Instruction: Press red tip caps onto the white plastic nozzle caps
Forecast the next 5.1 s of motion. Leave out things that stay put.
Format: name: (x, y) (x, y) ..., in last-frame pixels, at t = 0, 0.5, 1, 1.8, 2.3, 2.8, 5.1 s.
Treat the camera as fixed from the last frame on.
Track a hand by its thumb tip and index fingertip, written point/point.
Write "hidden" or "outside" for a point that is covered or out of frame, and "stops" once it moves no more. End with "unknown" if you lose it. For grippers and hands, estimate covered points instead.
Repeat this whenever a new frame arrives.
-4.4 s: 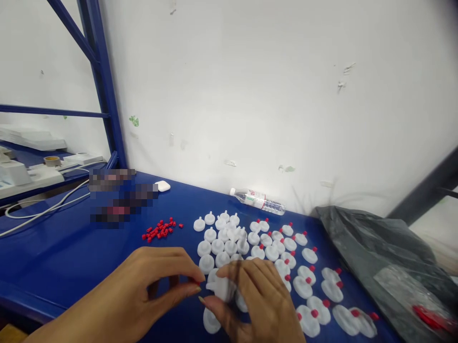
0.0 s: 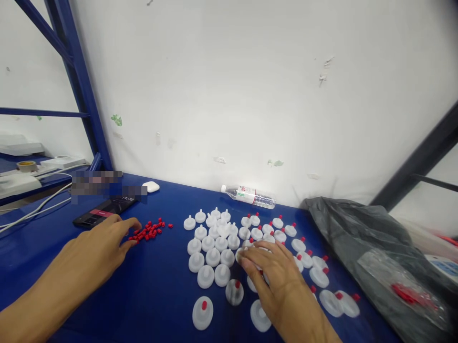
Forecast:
white plastic nozzle cap: (242, 255) (255, 249) (207, 281) (192, 295) (182, 305) (271, 272) hidden
red tip cap: hidden hidden (186, 269) hidden hidden (270, 260) hidden
right hand: (248, 259)/(237, 262) (258, 250)/(251, 247) (204, 297)/(200, 255) unknown

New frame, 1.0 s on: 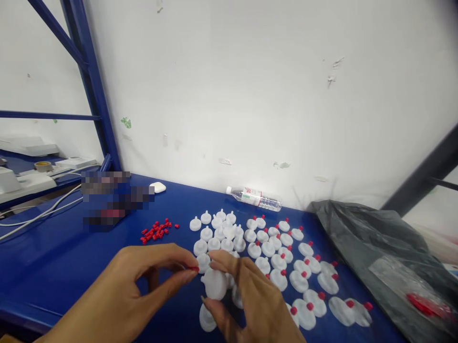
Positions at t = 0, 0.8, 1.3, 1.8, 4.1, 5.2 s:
white plastic nozzle cap: (215, 282) (201, 296) (191, 305) (280, 276) hidden hidden
red tip cap: (195, 270) hidden hidden (279, 263) hidden hidden
white plastic nozzle cap: (230, 277) (230, 277) (230, 277) (230, 277) (226, 272) (197, 295)
red tip cap: hidden hidden hidden hidden (179, 249) (190, 296)

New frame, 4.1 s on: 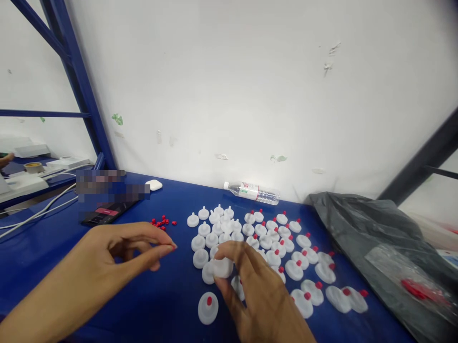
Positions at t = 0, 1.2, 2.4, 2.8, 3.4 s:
white plastic nozzle cap: (223, 267) (190, 291) (254, 274) (243, 274) (243, 274)
red tip cap: (174, 246) (182, 293) hidden (245, 267) (245, 267)
left hand: (175, 248)/(169, 248) (190, 296)/(227, 265) unknown
right hand: (228, 271)/(214, 260) (191, 292)/(194, 303) (252, 265)/(241, 270) (237, 259)/(227, 253) (236, 258)/(222, 252)

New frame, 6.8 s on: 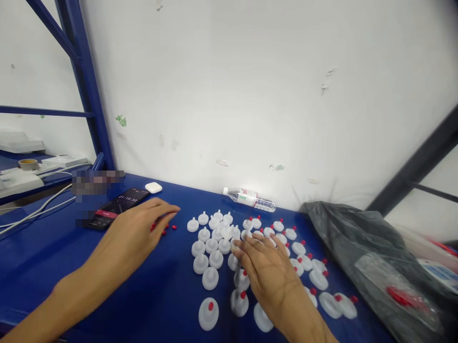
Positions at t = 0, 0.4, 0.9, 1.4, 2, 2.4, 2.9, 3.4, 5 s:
white plastic nozzle cap: (236, 244) (241, 225) (222, 221) (221, 222) (213, 225) (210, 227) (241, 223) (238, 243) hidden
red tip cap: (182, 216) (210, 199) (211, 213) (215, 229) (226, 223) (233, 220) (240, 216) (240, 236) hidden
white plastic nozzle cap: hidden hidden hidden hidden hidden hidden (235, 234) hidden (223, 232)
red tip cap: hidden hidden hidden hidden hidden hidden (173, 227) (175, 226) (213, 231)
right hand: (239, 249)/(230, 245) (242, 223)/(234, 218) (224, 223)/(214, 214) (225, 225)/(211, 215) (219, 233)/(206, 236) (215, 233)/(202, 232) (239, 220)/(236, 217) (239, 237)/(238, 238) (219, 230)/(215, 230)

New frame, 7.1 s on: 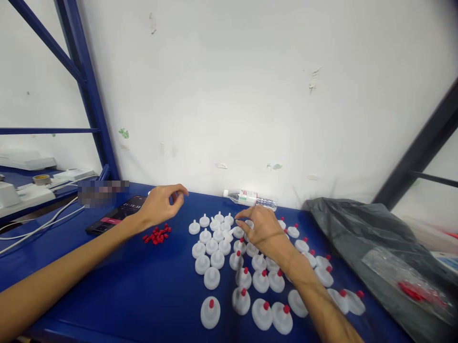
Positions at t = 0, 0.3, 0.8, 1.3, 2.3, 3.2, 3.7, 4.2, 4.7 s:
white plastic nozzle cap: hidden (237, 230) (235, 214) (233, 211) (221, 227) (207, 226) (236, 224) (239, 234) hidden
red tip cap: hidden hidden (171, 224) (196, 202) (214, 231) (213, 229) (233, 220) (237, 229) hidden
left hand: (190, 200)/(186, 199) (177, 222)/(172, 221) (173, 224)/(170, 223) (198, 203)/(196, 203) (216, 234)/(215, 226) unknown
right hand: (238, 222)/(235, 220) (232, 229)/(233, 229) (241, 211)/(240, 214) (238, 207)/(241, 210) (218, 230)/(216, 228) (210, 231)/(209, 227) (231, 223)/(233, 223) (231, 230)/(233, 232) (226, 230)/(225, 230)

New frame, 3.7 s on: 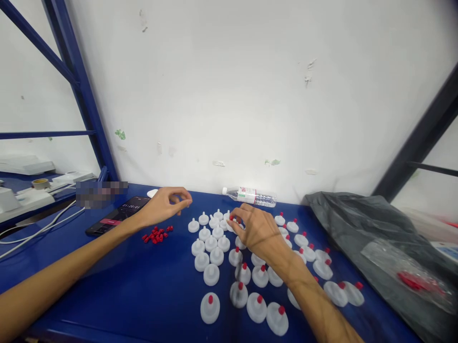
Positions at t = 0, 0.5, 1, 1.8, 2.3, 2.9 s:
white plastic nozzle cap: (235, 221) (239, 230) hidden hidden hidden hidden
white plastic nozzle cap: hidden hidden (228, 220) (230, 222) (224, 230) (222, 230)
red tip cap: hidden hidden (176, 226) (190, 202) (213, 229) (212, 229)
left hand: (195, 202)/(190, 200) (181, 224)/(176, 221) (179, 226)/(173, 225) (192, 205)/(189, 205) (214, 233)/(213, 232) (213, 232)/(212, 217)
right hand: (230, 220)/(231, 220) (230, 227)/(232, 229) (225, 227)/(224, 227) (227, 224)/(225, 221) (216, 229)/(215, 229) (213, 228)/(211, 227)

